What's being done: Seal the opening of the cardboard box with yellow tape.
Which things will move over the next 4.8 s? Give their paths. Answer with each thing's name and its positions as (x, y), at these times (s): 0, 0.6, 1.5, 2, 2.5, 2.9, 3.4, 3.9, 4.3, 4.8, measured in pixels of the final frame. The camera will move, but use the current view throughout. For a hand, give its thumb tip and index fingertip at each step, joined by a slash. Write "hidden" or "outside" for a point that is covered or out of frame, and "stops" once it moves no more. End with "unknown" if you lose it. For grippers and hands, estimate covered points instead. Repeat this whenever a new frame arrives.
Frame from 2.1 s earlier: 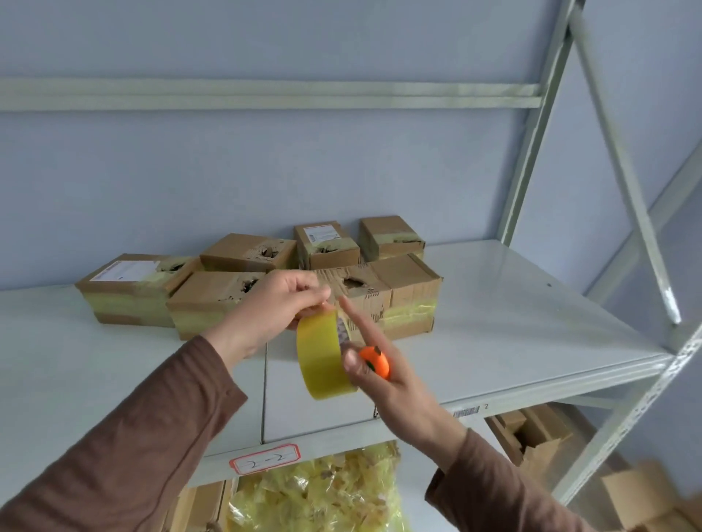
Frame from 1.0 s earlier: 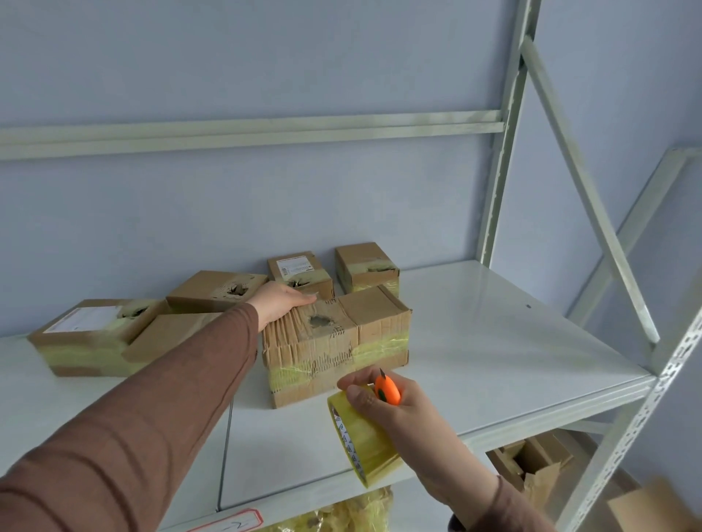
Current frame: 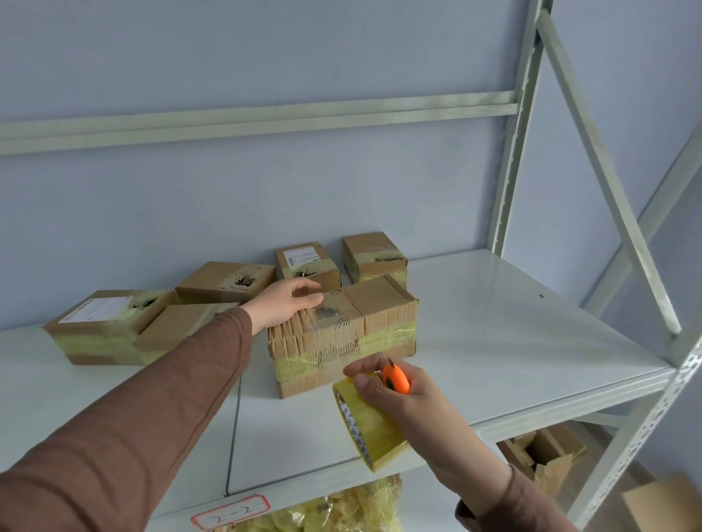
long creased cardboard box: (343, 333) (347, 336) (337, 336) (352, 348) (351, 335) (342, 328) stops
yellow tape roll: (371, 421) (388, 411) (359, 349) (335, 317) (346, 401) (350, 436) (352, 428) (351, 431) (345, 433) (335, 441)
small orange box cutter: (396, 378) (414, 365) (389, 315) (376, 329) (376, 390) (376, 407) (377, 332) (342, 342) (364, 360) (347, 323)
left hand: (323, 295)/(324, 289) (326, 300)/(323, 305) (311, 315)/(319, 295) (325, 374)/(329, 315) (315, 344)/(344, 325) (298, 361)/(286, 331) (338, 374)/(355, 388) (337, 376)/(356, 392) (335, 381)/(348, 395) (330, 387)/(347, 406)
right hand: (354, 373)/(347, 373) (372, 359)/(364, 360) (359, 332)/(346, 304) (345, 334)/(347, 334) (344, 392)/(366, 410) (345, 407)/(367, 427) (363, 341)/(376, 337) (336, 346)/(339, 334) (364, 359)/(360, 354) (334, 334)/(342, 321)

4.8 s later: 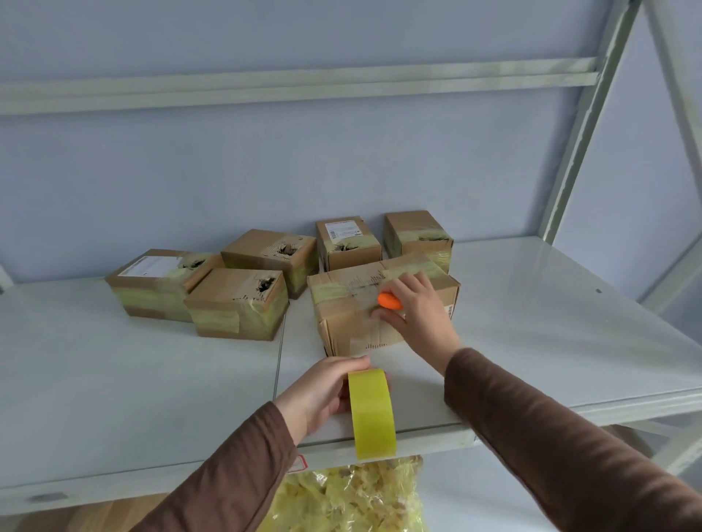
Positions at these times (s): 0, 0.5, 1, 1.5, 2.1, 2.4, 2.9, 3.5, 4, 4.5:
yellow tape roll: (372, 414) (372, 415) (371, 398) (412, 397) (414, 362) (410, 365) (410, 367) (407, 371) (413, 317) (384, 264)
small orange box cutter: (389, 301) (383, 308) (443, 345) (461, 382) (434, 315) (426, 322) (427, 326) (423, 333) (433, 275) (424, 283)
left hand: (370, 361)/(385, 381) (369, 361)/(385, 381) (372, 337)/(388, 347) (366, 226)/(377, 237) (373, 258)/(370, 260) (369, 268)/(353, 244) (346, 248)/(344, 242) (362, 246)/(359, 241) (359, 288)/(357, 295) (367, 316)/(364, 262)
right hand: (375, 310)/(384, 298) (362, 327)/(381, 299) (416, 331)/(425, 337) (428, 371)/(409, 341) (404, 315)/(398, 316) (398, 319)/(392, 320) (400, 323)/(394, 323) (398, 330)/(391, 331) (406, 263)/(393, 269) (396, 279)/(386, 274)

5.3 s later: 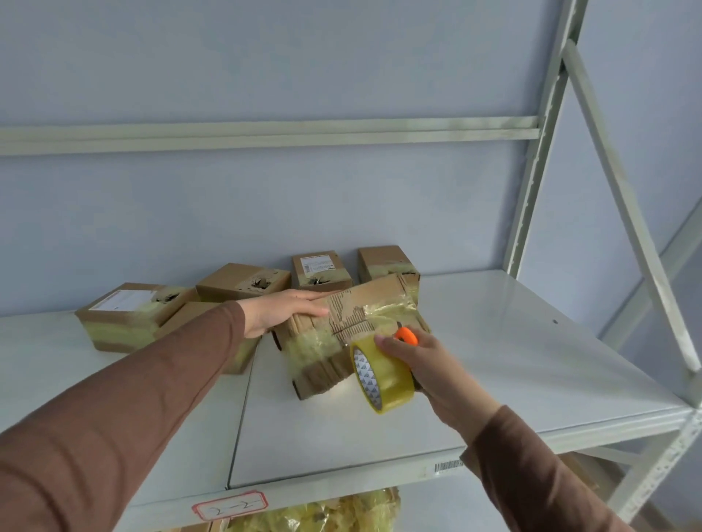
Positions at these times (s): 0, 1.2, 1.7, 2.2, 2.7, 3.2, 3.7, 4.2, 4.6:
yellow tape roll: (382, 372) (342, 322) (338, 313) (371, 414) (375, 384) (363, 378) (346, 381) (341, 416) (340, 417)
small orange box cutter: (406, 337) (378, 333) (368, 332) (403, 396) (401, 355) (389, 365) (379, 396) (371, 402) (401, 363)
left hand: (329, 315)/(342, 301) (335, 369)/(332, 296) (341, 359)/(347, 317) (339, 365)/(345, 313) (335, 321)/(334, 304) (335, 346)/(352, 309) (326, 339)/(357, 311) (301, 343)/(299, 319) (350, 363)/(360, 374)
right hand: (372, 336)/(376, 338) (353, 324)/(346, 330) (344, 328)/(336, 325) (371, 392)/(388, 414) (368, 350)/(368, 360) (360, 349)/(358, 363) (350, 393)/(359, 407) (345, 389)/(354, 410) (385, 361)/(400, 356)

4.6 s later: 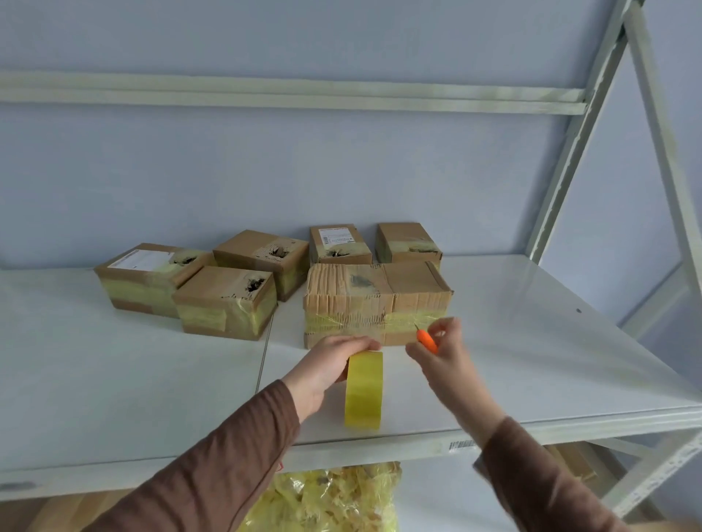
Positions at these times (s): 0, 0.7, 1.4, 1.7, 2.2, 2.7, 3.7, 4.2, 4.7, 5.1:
yellow tape roll: (363, 389) (363, 389) (324, 418) (322, 425) (319, 416) (231, 420) (176, 378) stops
small orange box cutter: (427, 341) (388, 329) (379, 297) (377, 293) (386, 286) (276, 336) (253, 388) stops
left hand: (372, 337)/(382, 349) (366, 338)/(380, 349) (342, 366)/(353, 386) (333, 363)/(348, 383) (328, 354)/(344, 369) (265, 364)/(271, 388) (301, 313)/(289, 271) (360, 300)/(369, 276) (361, 309)/(359, 268) (325, 277)/(327, 275)
right hand: (408, 338)/(425, 334) (388, 324)/(384, 316) (374, 315)/(377, 290) (355, 298)/(375, 289) (372, 286)/(376, 277) (247, 362)/(270, 335) (310, 313)/(312, 303) (420, 291)/(421, 275) (369, 298)/(361, 272) (436, 278)/(441, 272)

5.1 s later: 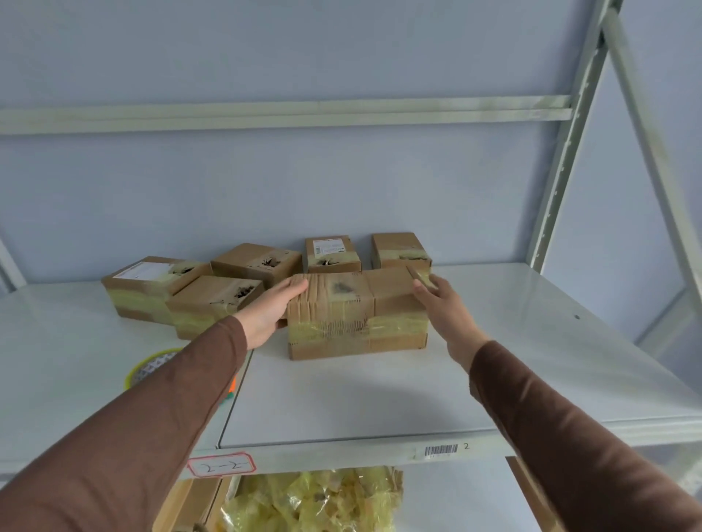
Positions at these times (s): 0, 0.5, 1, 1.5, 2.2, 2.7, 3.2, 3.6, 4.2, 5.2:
long creased cardboard box: (358, 313) (359, 316) (362, 344) (360, 349) (368, 353) (370, 352) (358, 344) stops
yellow tape roll: (157, 372) (157, 372) (157, 372) (157, 372) (157, 372) (157, 372) (173, 385) (164, 404) (196, 448) (324, 406)
small orange box cutter: (233, 387) (233, 387) (233, 387) (233, 387) (233, 387) (233, 387) (208, 378) (205, 380) (231, 384) (359, 379)
left hand: (308, 282)/(313, 281) (340, 290)/(300, 276) (309, 326)/(305, 320) (320, 323)/(327, 298) (384, 354)/(335, 310) (349, 335)/(318, 297) (195, 383)/(205, 350) (201, 408)/(205, 356) (242, 410)/(246, 406) (313, 264)/(322, 280)
right hand: (414, 281)/(425, 277) (398, 284)/(412, 276) (416, 315)/(421, 311) (376, 334)/(364, 311) (363, 308)/(360, 311) (352, 301)/(333, 290) (205, 383)/(237, 335) (207, 394)/(211, 386) (227, 379)/(245, 377) (328, 360)/(317, 319)

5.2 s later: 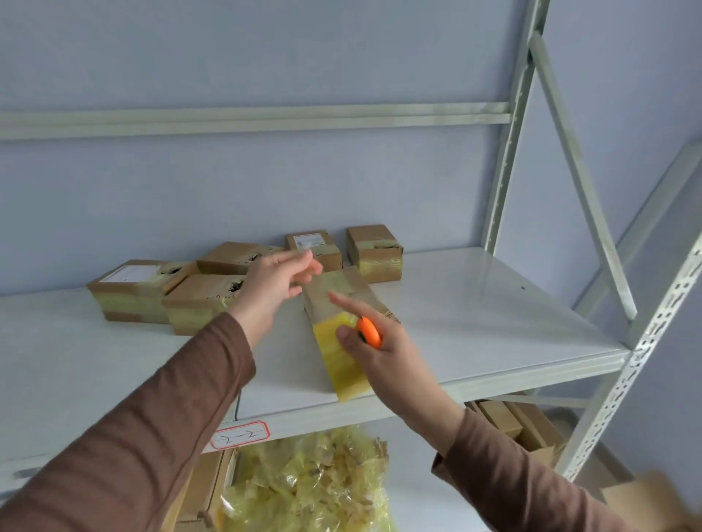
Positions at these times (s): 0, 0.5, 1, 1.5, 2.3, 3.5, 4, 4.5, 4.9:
long creased cardboard box: (349, 313) (349, 313) (349, 313) (349, 313) (351, 318) (325, 276) (320, 272) (338, 315) (345, 335)
yellow tape roll: (343, 355) (397, 364) (389, 352) (389, 352) (394, 359) (366, 268) (349, 308) (363, 279) (359, 279)
small orange box cutter: (369, 332) (427, 344) (406, 320) (406, 323) (413, 332) (380, 243) (374, 287) (392, 306) (386, 287)
left hand: (312, 253)/(320, 266) (346, 251)/(343, 260) (338, 270)/(327, 258) (331, 256)/(332, 251) (356, 347)/(369, 306) (320, 240)/(321, 206) (316, 231)/(317, 203) (314, 261)/(309, 267) (323, 293)/(317, 264)
right hand: (338, 326)/(327, 294) (389, 344)/(384, 316) (377, 324)/(371, 320) (377, 326)/(372, 323) (384, 333)/(377, 326) (354, 252)/(358, 257) (349, 278)/(361, 299) (365, 299)/(361, 278) (359, 289)/(355, 294)

